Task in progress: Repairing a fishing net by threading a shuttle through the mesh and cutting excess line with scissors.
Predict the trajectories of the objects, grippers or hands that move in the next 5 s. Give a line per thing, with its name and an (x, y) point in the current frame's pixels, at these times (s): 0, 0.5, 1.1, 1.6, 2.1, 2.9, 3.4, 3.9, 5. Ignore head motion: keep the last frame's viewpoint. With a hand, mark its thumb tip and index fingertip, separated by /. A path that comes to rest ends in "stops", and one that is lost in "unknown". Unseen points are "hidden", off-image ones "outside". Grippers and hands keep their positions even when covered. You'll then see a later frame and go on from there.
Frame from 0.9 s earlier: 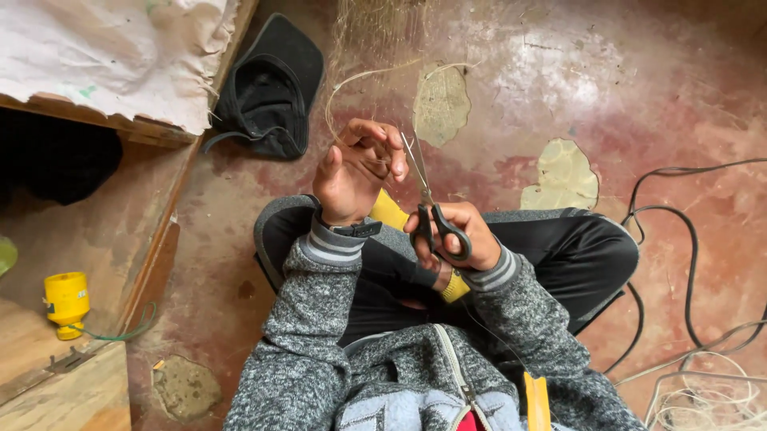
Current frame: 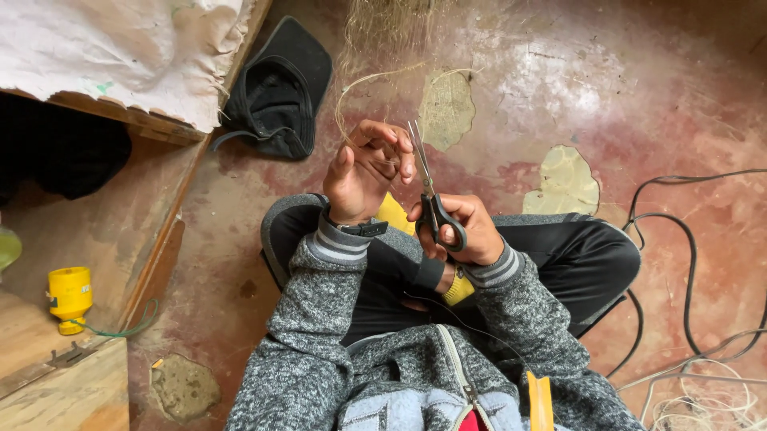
black-handled scissors: (430, 195) (429, 195) (444, 207) (441, 204) (435, 201) (436, 197) (447, 224) (436, 207) (413, 201)
fishing net with pale cord: (383, 54) (385, 55) (389, 58) (392, 60) (391, 61) (392, 61) (389, 62) (354, 60) (351, 60)
left hand: (345, 149)/(390, 138) (346, 151)/(391, 140) (345, 156)/(393, 144) (346, 159)/(394, 147) (347, 159)/(394, 149) (349, 162)/(396, 150) (349, 167)/(391, 153) (354, 184)/(382, 158) (379, 196)/(389, 155)
right hand: (443, 234)/(413, 217) (438, 232)/(411, 216) (460, 246)/(425, 233) (463, 240)/(422, 230) (454, 238)/(418, 229) (451, 234)/(419, 224) (464, 267)/(434, 253) (447, 242)/(438, 243) (410, 223)/(408, 244)

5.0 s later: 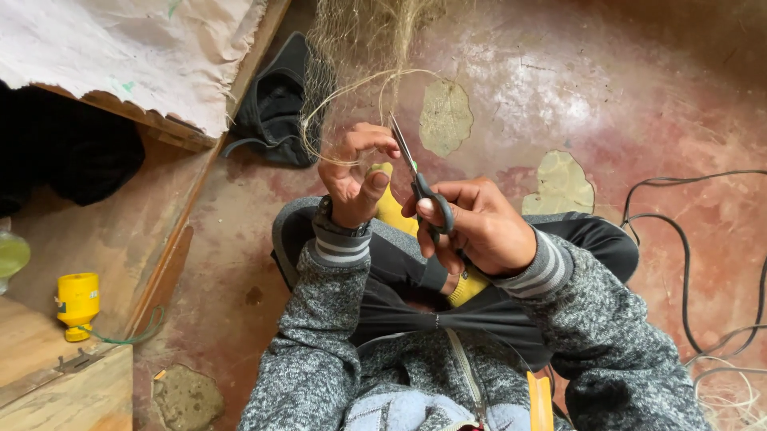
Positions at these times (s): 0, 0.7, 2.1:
black-handled scissors: (421, 184) (441, 228) hidden
fishing net with pale cord: (362, 57) (359, 51) (366, 42)
left hand: (389, 180)/(395, 147) (300, 148)/(351, 138) (300, 140)/(356, 133)
right hand: (418, 203)/(416, 226) (446, 264)/(434, 245) (420, 116)/(416, 114)

